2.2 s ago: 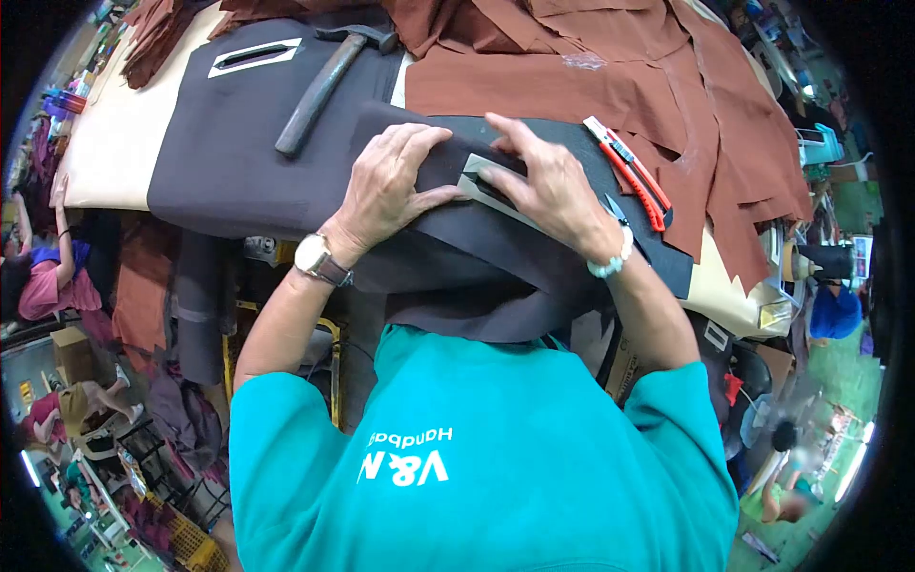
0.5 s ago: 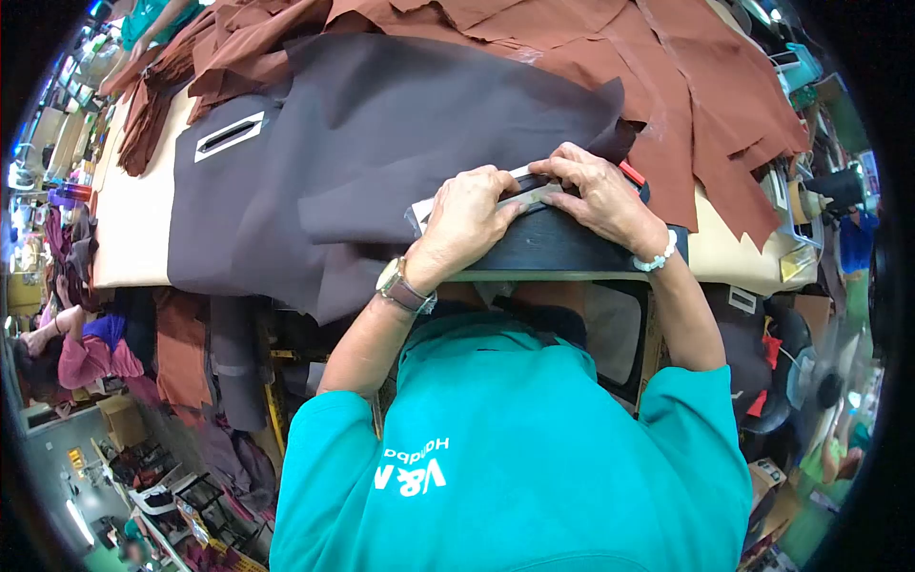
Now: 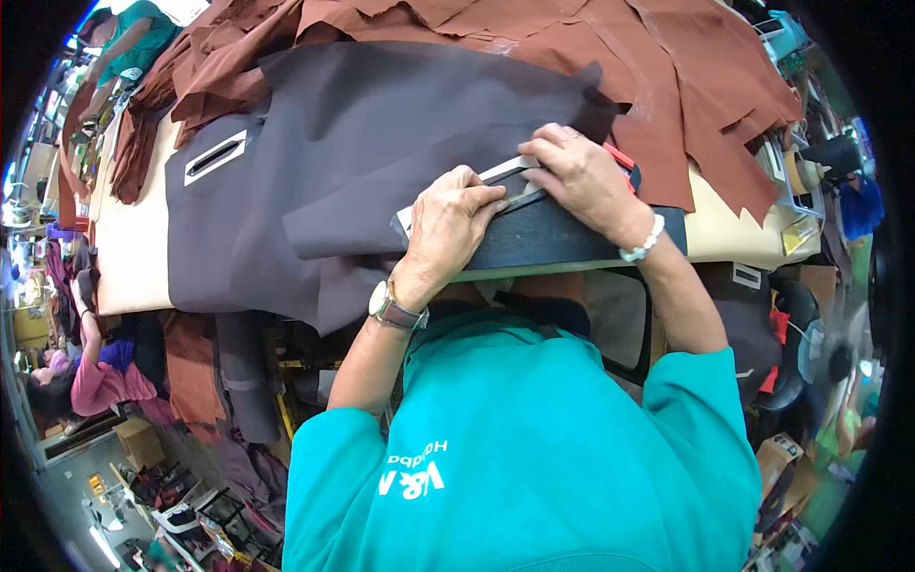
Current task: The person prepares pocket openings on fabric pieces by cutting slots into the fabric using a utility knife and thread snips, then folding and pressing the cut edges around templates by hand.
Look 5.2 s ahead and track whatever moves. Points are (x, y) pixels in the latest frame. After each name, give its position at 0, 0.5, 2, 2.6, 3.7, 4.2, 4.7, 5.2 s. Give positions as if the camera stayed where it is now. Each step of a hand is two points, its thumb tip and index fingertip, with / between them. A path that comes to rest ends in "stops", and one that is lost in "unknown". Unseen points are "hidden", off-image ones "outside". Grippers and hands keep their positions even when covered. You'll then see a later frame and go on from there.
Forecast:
dark grey fabric piece with pocket template: (429, 150) (408, 162) (345, 156) (301, 187) (208, 299) (228, 227) (216, 231) (229, 232)
left hand: (500, 205)/(499, 188) (457, 229)/(452, 220) (344, 254)/(317, 230) (274, 234)/(273, 227) (141, 209)/(148, 200) (169, 175)/(169, 174) (196, 146)/(173, 153) (227, 140)/(199, 143)
right hand: (527, 177)/(529, 158) (462, 212)/(453, 162) (420, 190)/(401, 155) (377, 209)/(366, 161) (277, 144)/(263, 123) (275, 120)/(260, 89) (277, 115)/(268, 79) (298, 112)/(293, 94)

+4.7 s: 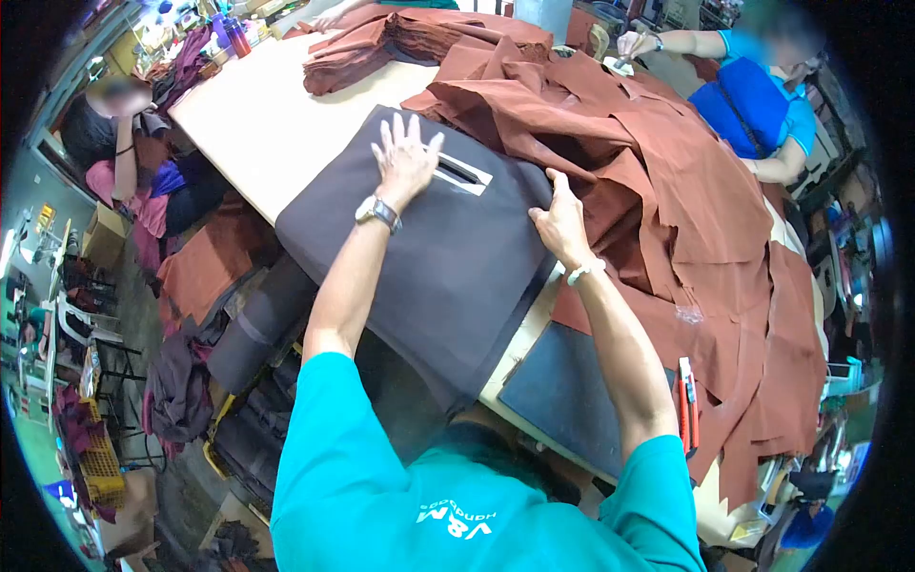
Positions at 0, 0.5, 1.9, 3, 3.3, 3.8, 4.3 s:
dark grey fabric piece with pocket template: hidden hidden outside outside (743, 569) (662, 509) (636, 450)
left hand: (441, 141)/(411, 117) (469, 170)/(440, 139) (433, 172)/(436, 155) (614, 371)/(622, 321) (668, 456)/(671, 427) (650, 427)/(667, 383) (660, 415)/(655, 402)
right hand: (533, 207)/(551, 171) (556, 230)/(557, 206) (577, 247)/(584, 222) outside (703, 560)/(702, 558) (714, 423)/(681, 375) (649, 424)/(674, 395)

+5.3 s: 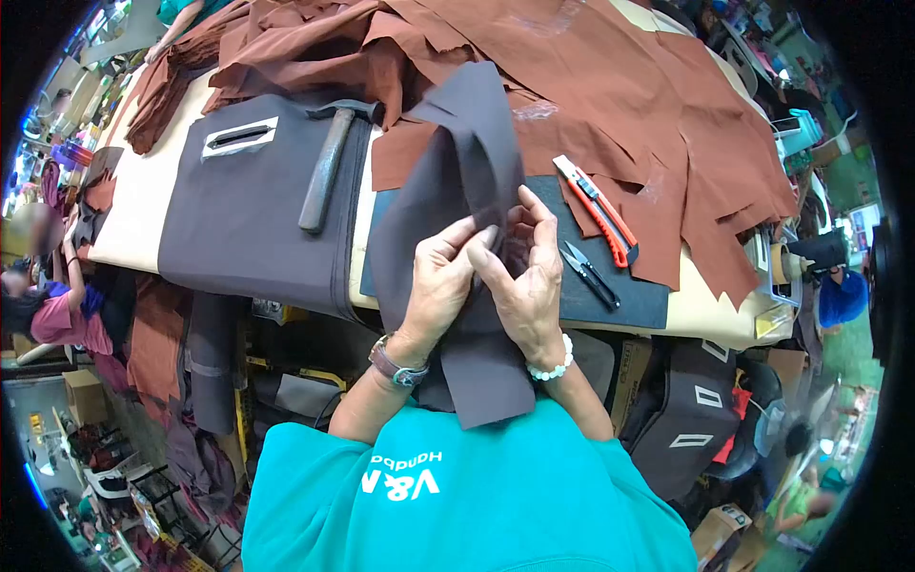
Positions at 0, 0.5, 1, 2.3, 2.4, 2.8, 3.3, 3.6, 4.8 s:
dark grey fabric piece with pocket template: (457, 243) (378, 258) (267, 297) (391, 252) (388, 251) (382, 251) (389, 265) (418, 268) (465, 267)
black thread snips: (590, 275) (590, 275) (590, 275) (590, 275) (590, 275) (602, 246) (503, 257) (602, 303) (613, 295)
left hand: (480, 230)/(494, 213) (357, 249)/(374, 238) (163, 353)/(166, 333) (474, 280)/(438, 210) (478, 281)/(436, 211) (481, 278)/(448, 217) (504, 294)/(454, 221) (522, 291)/(465, 220) (581, 332)/(576, 264)
right hand: (478, 242)/(520, 194) (424, 219)/(441, 156) (359, 270)/(350, 212) (553, 295)/(566, 248) (587, 287)/(602, 255) (602, 265)/(610, 261) (525, 272)/(528, 271) (611, 320)/(616, 317) (601, 314)/(607, 300)

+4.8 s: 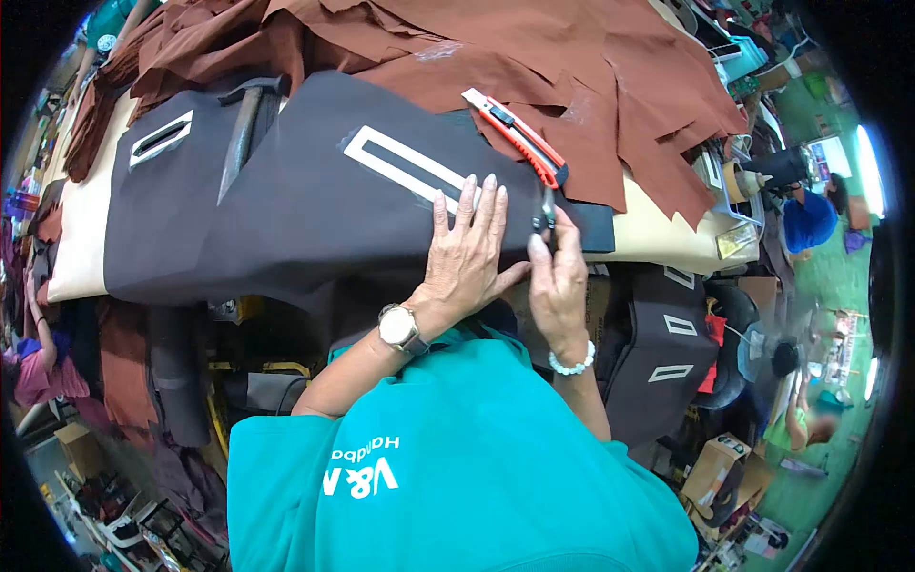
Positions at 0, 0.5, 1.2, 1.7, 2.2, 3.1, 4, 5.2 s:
dark grey fabric piece with pocket template: (372, 207) (352, 196) (318, 211) (321, 216) (321, 213) (334, 205) (365, 191) (334, 209)
red utility knife: (518, 137) (518, 137) (418, 165) (397, 167) (381, 149) (430, 179) (523, 104) (501, 117)
black thread snips: (546, 217) (538, 210) (538, 210) (538, 210) (538, 210) (538, 210) (538, 210) (416, 175)
left hand: (520, 264)/(500, 191) (459, 226)/(402, 161) (422, 215)/(354, 162) (423, 216)/(352, 163) (421, 213)/(352, 163) (422, 214)/(353, 164) (292, 206)/(222, 190) (261, 182)/(275, 185)
right hand: (536, 239)/(541, 224) (557, 178)/(583, 158) (447, 178)/(428, 145) (432, 185)/(407, 153) (424, 163)/(392, 140) (486, 196)/(442, 167) (539, 121)/(543, 118) (412, 145)/(394, 143)

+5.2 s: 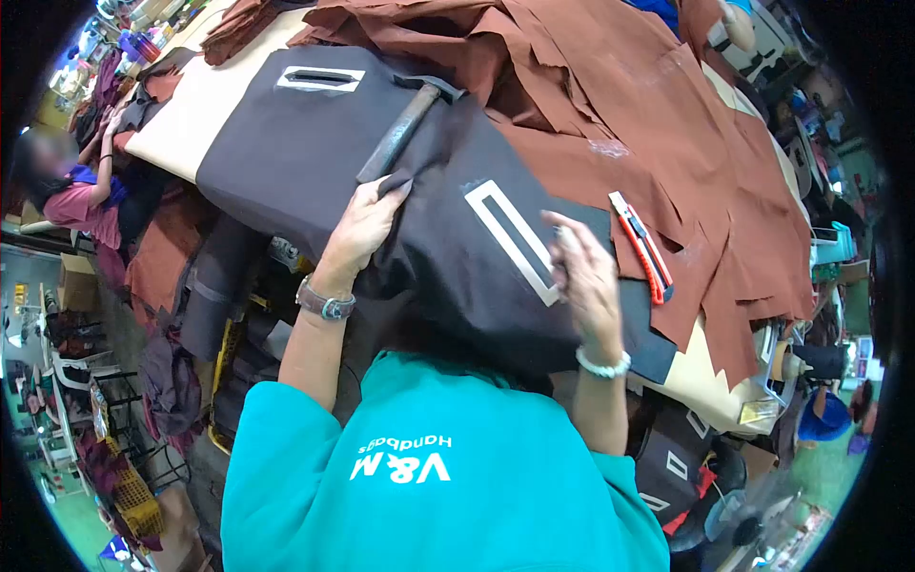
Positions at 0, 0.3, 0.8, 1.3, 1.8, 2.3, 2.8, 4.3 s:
dark grey fabric piece with pocket template: (465, 243) (486, 259) (481, 261) (495, 249) (515, 243) (517, 245) (513, 256) (533, 266)
black thread snips: (560, 265) (540, 257) (544, 276) (545, 275) (563, 281) (563, 279) (565, 299) (605, 326)
left hand: (415, 186)/(420, 192) (438, 204)/(434, 203) (488, 228)/(474, 227) (506, 217)/(506, 211) (533, 232)/(524, 212) (534, 234)/(534, 224) (535, 233)/(537, 232) (553, 254)/(556, 245)
right hand: (565, 235)/(549, 222) (552, 244)/(523, 239) (562, 257)/(531, 254) (561, 258)/(535, 264) (576, 267)/(554, 282) (571, 267)/(558, 283) (575, 285)/(551, 297) (610, 325)/(596, 310)

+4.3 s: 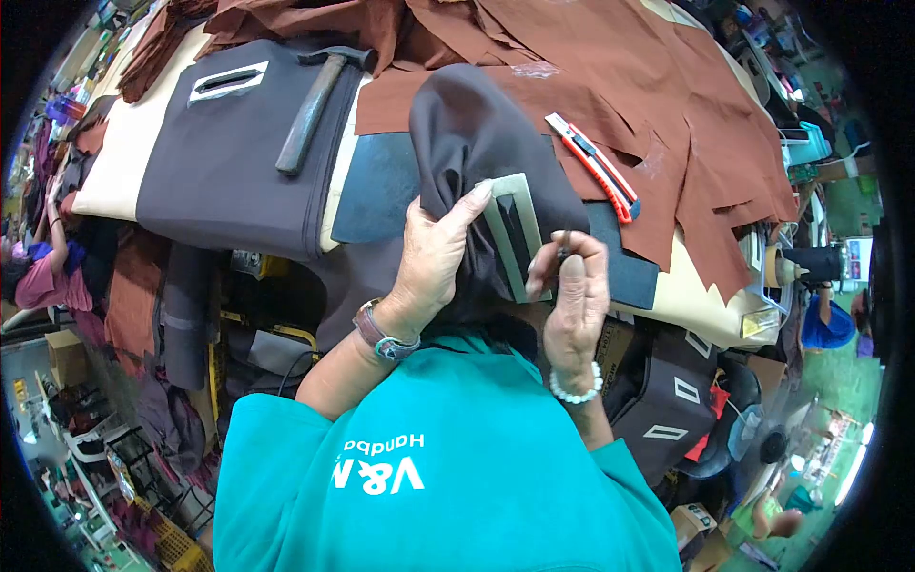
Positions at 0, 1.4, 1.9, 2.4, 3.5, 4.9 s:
dark grey fabric piece with pocket template: (472, 207) (410, 168) (334, 267) (207, 237) (414, 180) (436, 184)
black thread snips: (563, 255) hidden (527, 289) (546, 167) (525, 211) (538, 230)
left hand: (484, 187)/(488, 177) (337, 92)/(310, 72) (416, 268)/(447, 225) (100, 221)/(105, 199) (484, 124)/(488, 118) (526, 168)/(530, 163)
right hand: (568, 253)/(550, 239) (560, 255)/(555, 248) (509, 281)/(497, 257) (528, 179)/(523, 144) (543, 186)/(528, 197) (565, 216)/(550, 226)

